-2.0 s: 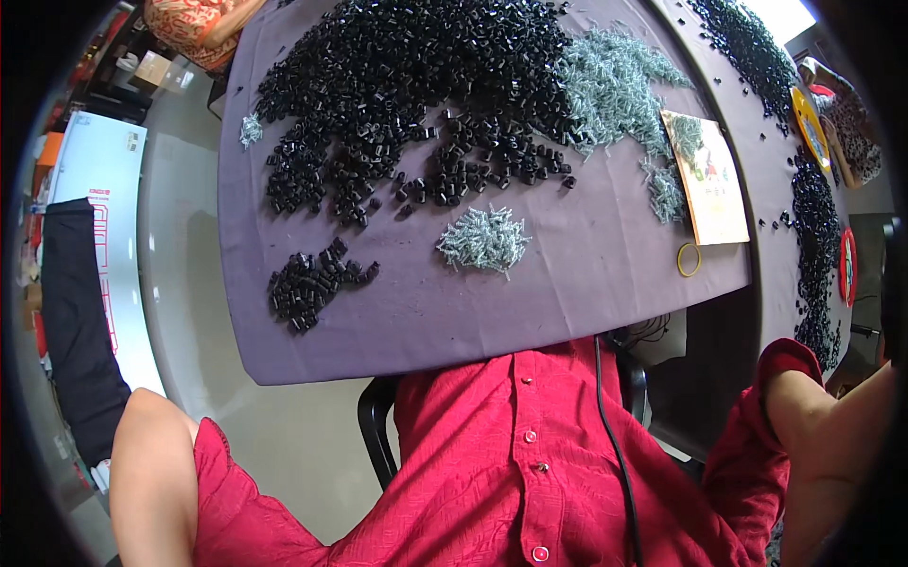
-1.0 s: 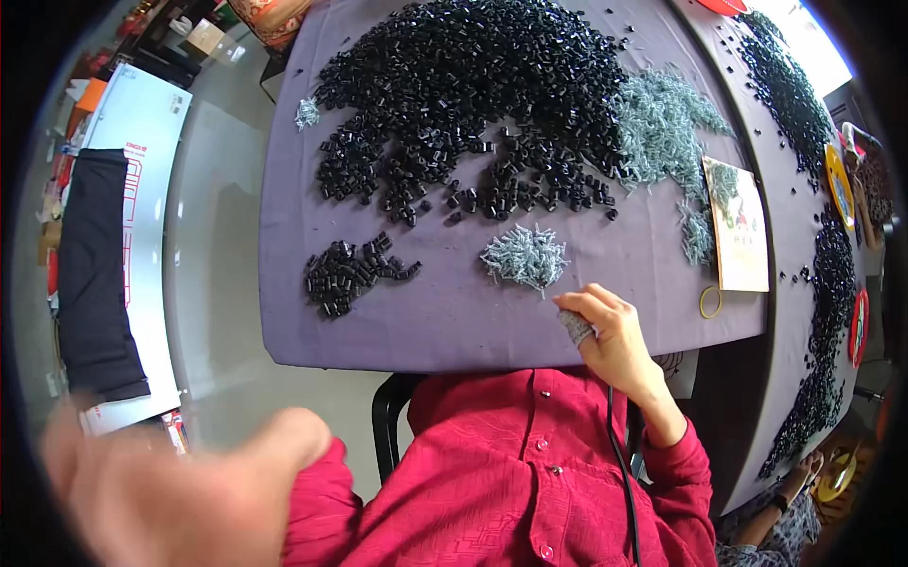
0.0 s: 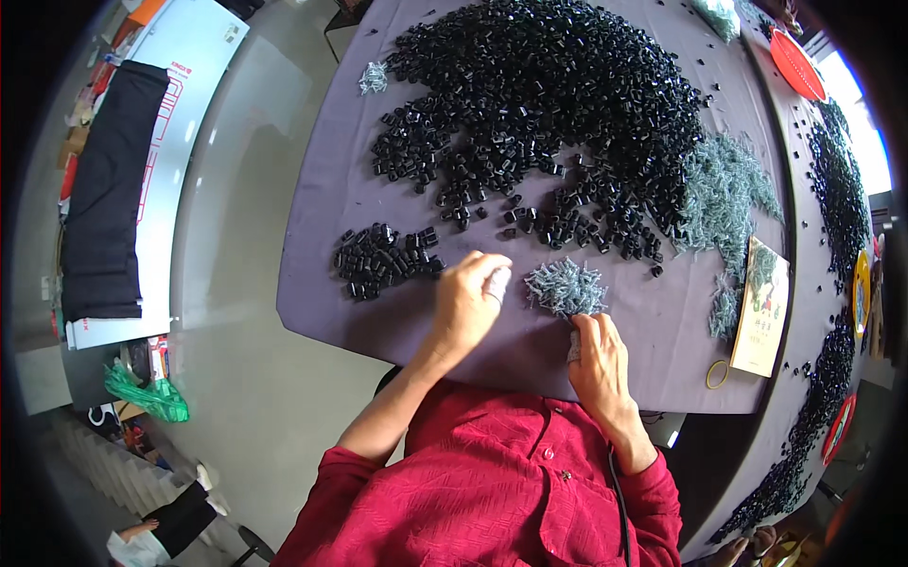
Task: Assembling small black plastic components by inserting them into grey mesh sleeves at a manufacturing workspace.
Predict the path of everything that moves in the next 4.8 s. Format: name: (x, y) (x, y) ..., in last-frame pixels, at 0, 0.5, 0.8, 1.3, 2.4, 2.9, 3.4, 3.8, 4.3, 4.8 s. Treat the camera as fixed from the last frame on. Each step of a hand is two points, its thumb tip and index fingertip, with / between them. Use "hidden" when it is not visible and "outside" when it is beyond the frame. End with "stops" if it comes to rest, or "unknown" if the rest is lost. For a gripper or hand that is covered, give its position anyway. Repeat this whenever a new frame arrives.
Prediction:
left hand: (502, 270)/(506, 261) (471, 225)/(466, 215) (477, 228)/(475, 221) (488, 206)/(491, 200) (594, 219)/(603, 216) (500, 160)/(502, 151) (506, 155)/(510, 144) (542, 170)/(547, 161) (491, 164)/(493, 155) (539, 168)/(541, 173)
right hand: (580, 340)/(577, 319) (583, 347)/(583, 337) (580, 344)/(583, 341) (603, 358)/(596, 331) (610, 352)/(601, 327) (619, 336)/(613, 316) (618, 338)/(616, 316) (619, 339)/(617, 317) (625, 343)/(617, 321) (620, 347)/(618, 316)

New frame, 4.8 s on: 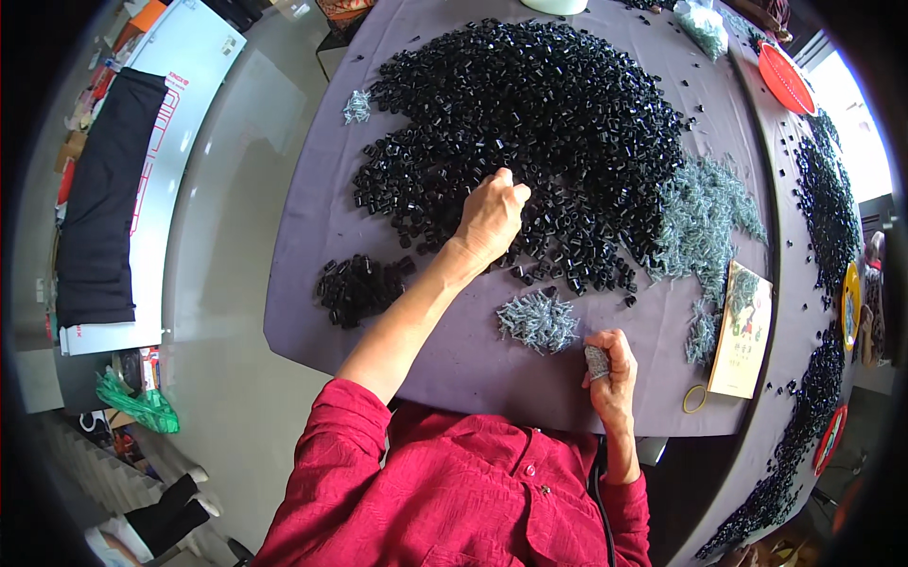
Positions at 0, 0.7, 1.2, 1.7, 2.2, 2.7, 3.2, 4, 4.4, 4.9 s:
small black plastic piece: hidden hidden (574, 334) (571, 338) (560, 358) hidden hidden (562, 327) stops
thin grey pin: hidden hidden hidden (580, 334) (564, 358) hidden hidden hidden hidden hidden
left hand: (514, 200)/(516, 205) (552, 290)/(562, 287) (556, 322)/(574, 323) (555, 333)/(570, 327) (549, 362)/(561, 354) (519, 326)/(526, 317) (515, 315)/(522, 306) (549, 327)/(559, 319) (547, 331)/(562, 323) (546, 334)/(558, 326)
right hand: (594, 374)/(591, 345) (586, 348)/(582, 333) (585, 353)/(587, 334) (583, 357)/(593, 345) (577, 379)/(573, 363) (579, 308)/(561, 292) (561, 300)/(555, 291) (574, 335)/(575, 323) (573, 337)/(580, 322) (562, 349)/(566, 332)

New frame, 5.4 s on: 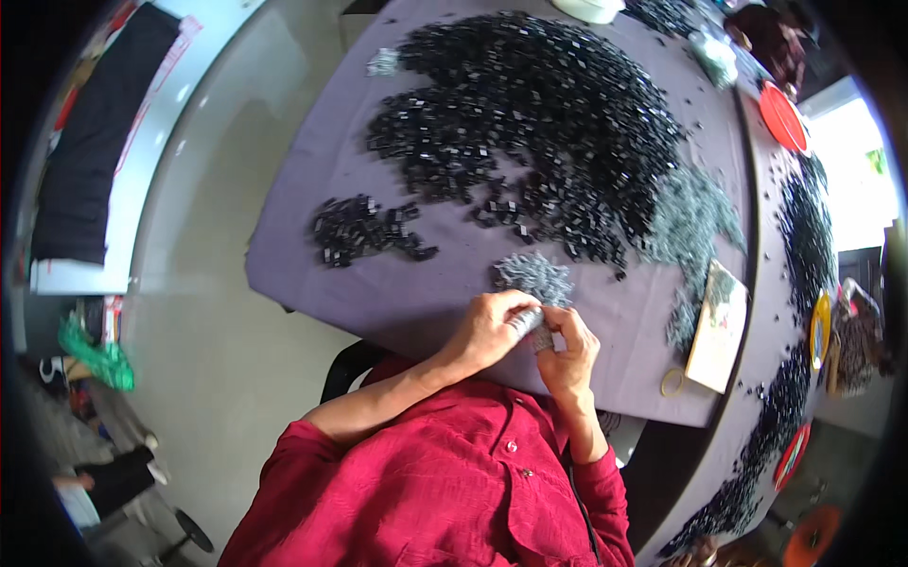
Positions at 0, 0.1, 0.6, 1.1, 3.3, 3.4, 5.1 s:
left hand: (530, 314)/(536, 306) (533, 317)/(538, 309) (528, 327)/(532, 318) (529, 324)/(531, 327) (378, 253)/(373, 234) (385, 253)/(378, 236) (507, 200)/(511, 189)
right hand: (543, 332)/(544, 312) (544, 332)/(549, 313) (541, 339)/(541, 323) (548, 340)/(542, 326) (442, 271)/(429, 244) (457, 291)/(444, 267) (592, 322)/(586, 292)

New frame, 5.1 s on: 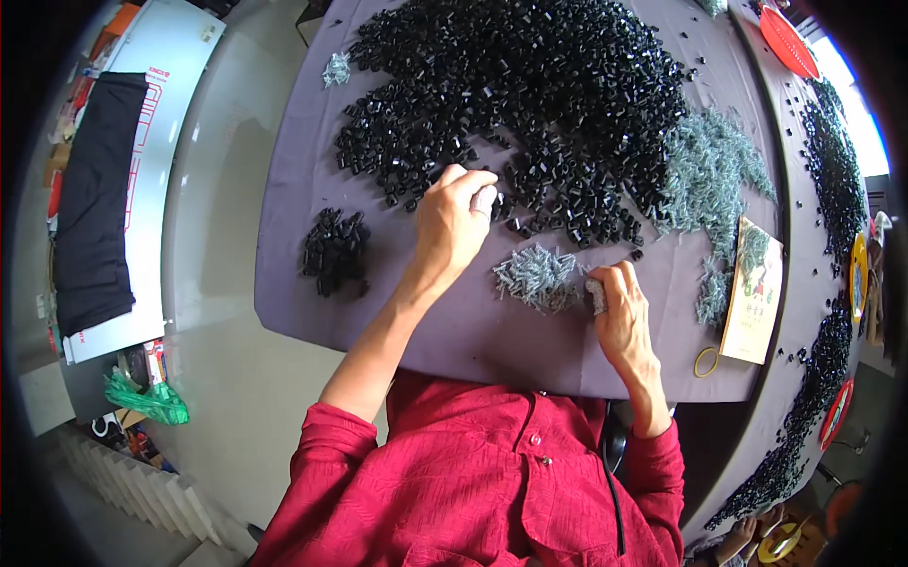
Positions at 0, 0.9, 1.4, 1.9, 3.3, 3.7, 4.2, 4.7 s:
small black plastic piece: hidden (583, 267) (567, 274) (551, 282) (568, 296) (566, 297) (566, 286) (555, 279)
thin grey pin: hidden (597, 277) hidden hidden (575, 292) (574, 296) (570, 287) hidden
left hand: (490, 193)/(492, 181) (574, 271)/(579, 262) (543, 265)/(548, 260) (538, 281)/(548, 274) (553, 298)/(567, 289) (551, 297)/(566, 291) (553, 286)/(563, 285) (542, 280)/(551, 272)
right hand: (608, 308)/(596, 277) (608, 283)/(613, 264) (593, 290)/(583, 262) (555, 299)/(550, 288) (583, 299)/(584, 294) (585, 298)/(584, 295) (579, 294)/(580, 290) (570, 309)/(569, 287)

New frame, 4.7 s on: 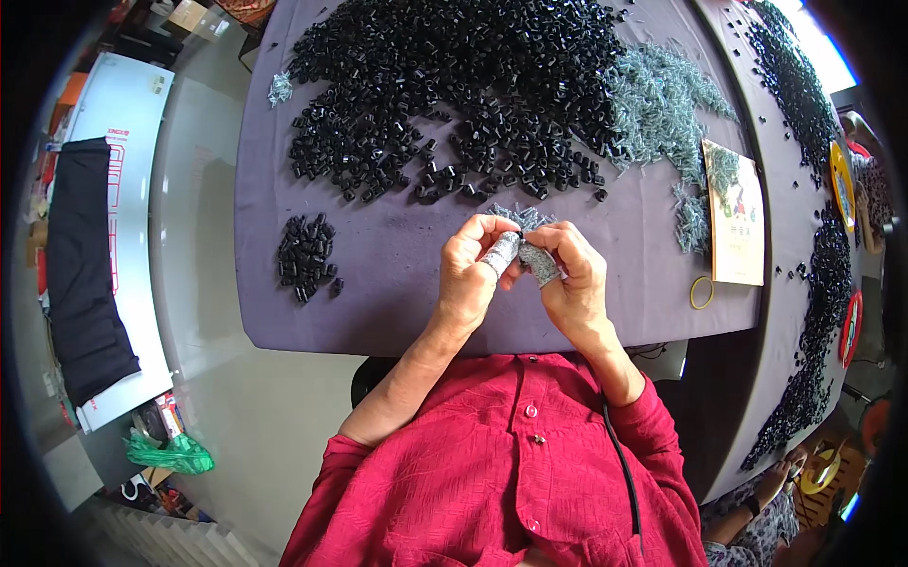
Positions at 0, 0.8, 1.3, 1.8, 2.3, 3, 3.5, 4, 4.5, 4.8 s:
small black plastic piece: (521, 235) (518, 235) (524, 233) (525, 236) (526, 239) hidden hidden (533, 242) (537, 249) (532, 249)
small black plastic piece: (600, 194) (600, 194) (600, 194) (600, 194) (600, 194) (600, 194) (582, 212) (561, 233) (545, 247) (538, 248)
left hand: (508, 239)/(515, 229) (503, 234)/(507, 227) (512, 238)/(514, 225) (503, 237)/(507, 223) (508, 248)/(519, 227) (502, 258)/(518, 247) (513, 248)/(519, 237) (519, 245)/(526, 235) (523, 254)/(531, 242) (518, 253)/(528, 241)
right hand: (543, 263)/(534, 239) (527, 270)/(529, 232) (534, 249)/(526, 235) (534, 255)/(532, 230) (545, 251)/(536, 238) (545, 278)/(527, 257) (622, 211)/(609, 185) (573, 234)/(569, 224) (560, 258)/(551, 238) (552, 262)/(541, 241)

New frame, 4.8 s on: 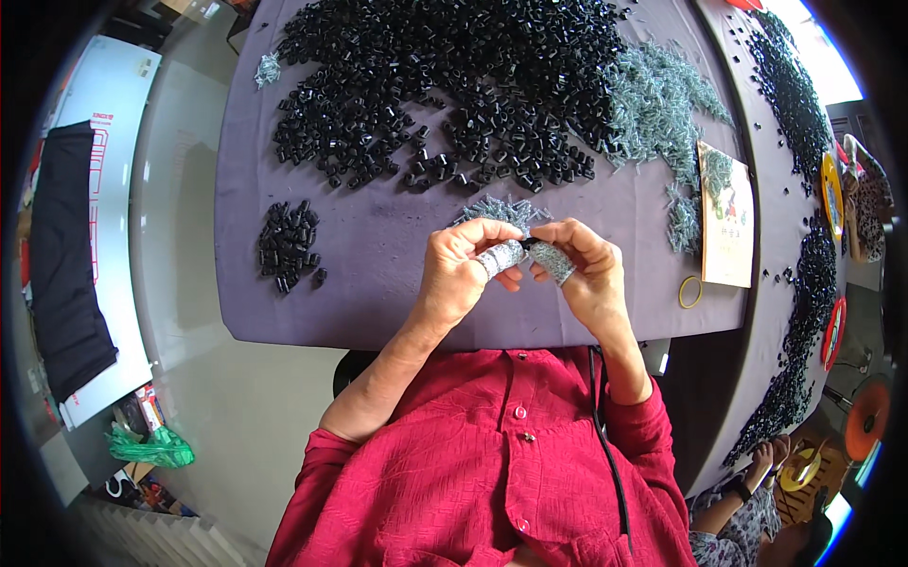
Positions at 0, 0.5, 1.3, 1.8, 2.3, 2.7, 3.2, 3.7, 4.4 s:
small black plastic piece: (525, 244) (503, 249) hidden hidden hidden hidden hidden hidden hidden
small black plastic piece: (532, 242) (509, 249) hidden hidden hidden hidden hidden hidden hidden
left hand: (510, 247)/(521, 235) (493, 257)/(505, 238) (481, 293)/(483, 265) (494, 283)/(495, 282) (487, 288)/(487, 289) (486, 280)/(486, 281) (484, 287)/(482, 288) (482, 278)/(485, 279) (485, 284)/(481, 287)
right hand: (544, 257)/(535, 236) (530, 265)/(520, 245) (502, 293)/(481, 276) (518, 286)/(503, 274) (508, 296)/(501, 290) (511, 292)/(492, 274) (510, 300)/(491, 280) (507, 293)/(495, 278) (503, 297)/(497, 286)

